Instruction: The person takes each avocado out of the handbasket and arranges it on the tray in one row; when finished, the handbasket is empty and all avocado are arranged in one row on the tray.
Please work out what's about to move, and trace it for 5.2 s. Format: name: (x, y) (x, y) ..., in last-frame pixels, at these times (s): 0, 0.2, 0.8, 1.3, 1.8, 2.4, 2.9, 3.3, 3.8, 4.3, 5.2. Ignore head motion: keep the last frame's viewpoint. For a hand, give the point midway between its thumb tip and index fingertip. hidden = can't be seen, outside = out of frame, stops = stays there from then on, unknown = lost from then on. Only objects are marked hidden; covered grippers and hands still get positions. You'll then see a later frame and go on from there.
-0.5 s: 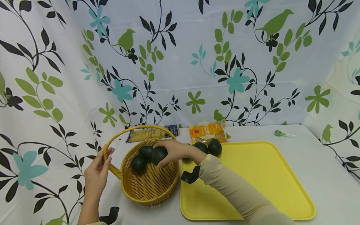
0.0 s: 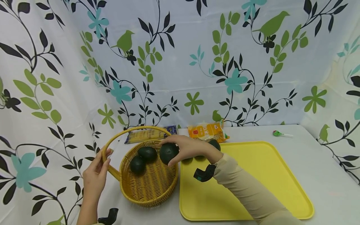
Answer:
dark green avocado: (169, 154) (179, 148) (197, 140) (214, 134) (226, 131) (229, 132) (230, 134) (229, 135) (230, 136) (230, 140) (229, 144)
right hand: (161, 153) (171, 149) (188, 140) (205, 134) (218, 132) (221, 131) (221, 133) (221, 134) (221, 136) (223, 139) (222, 143)

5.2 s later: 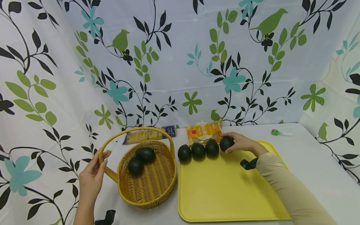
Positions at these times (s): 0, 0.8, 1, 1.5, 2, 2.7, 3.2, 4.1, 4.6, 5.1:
right hand: (220, 143) (219, 147) (218, 147) (219, 146) (222, 139) (220, 137) (208, 137) (172, 146) (159, 153) (150, 155)

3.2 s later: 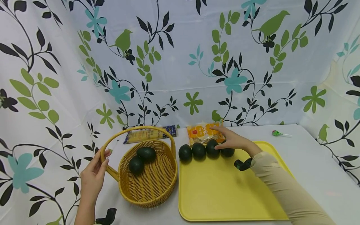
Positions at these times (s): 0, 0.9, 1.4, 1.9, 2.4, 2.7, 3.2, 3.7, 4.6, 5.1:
right hand: (209, 137) (174, 145) (160, 152) (152, 154) (149, 153) (148, 153) (140, 157) (139, 159) (142, 157) (143, 157)

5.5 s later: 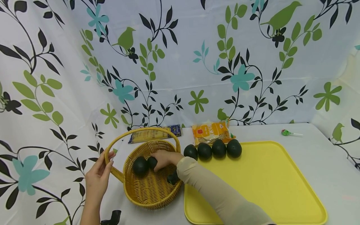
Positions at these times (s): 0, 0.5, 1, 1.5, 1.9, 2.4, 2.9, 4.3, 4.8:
dark green avocado: (153, 162) (154, 166) (155, 166) (154, 164) (154, 161) (156, 160) (157, 160) (166, 156) (177, 148)
right hand: (149, 162) (149, 167) (149, 167) (148, 164) (147, 161) (148, 159) (150, 160) (157, 156) (169, 149)

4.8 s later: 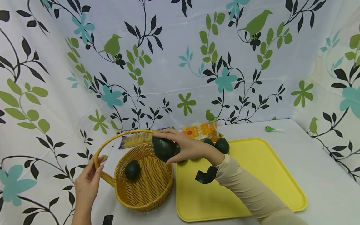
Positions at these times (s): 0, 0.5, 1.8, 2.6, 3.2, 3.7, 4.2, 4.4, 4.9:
dark green avocado: (165, 148) (184, 138) (219, 123) (240, 116) (241, 123) (240, 128) (240, 134) (239, 136) (238, 140)
right hand: (158, 149) (177, 140) (212, 123) (233, 114) (234, 121) (233, 126) (232, 132) (232, 134) (230, 138)

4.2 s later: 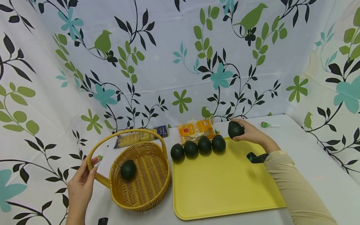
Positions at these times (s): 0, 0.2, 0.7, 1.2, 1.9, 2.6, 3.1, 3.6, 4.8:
dark green avocado: (236, 131) (236, 132) (234, 137) (233, 139) stops
right hand: (229, 129) (228, 131) (227, 135) (225, 138) (225, 138) (224, 137) (225, 136) (227, 136) (218, 132)

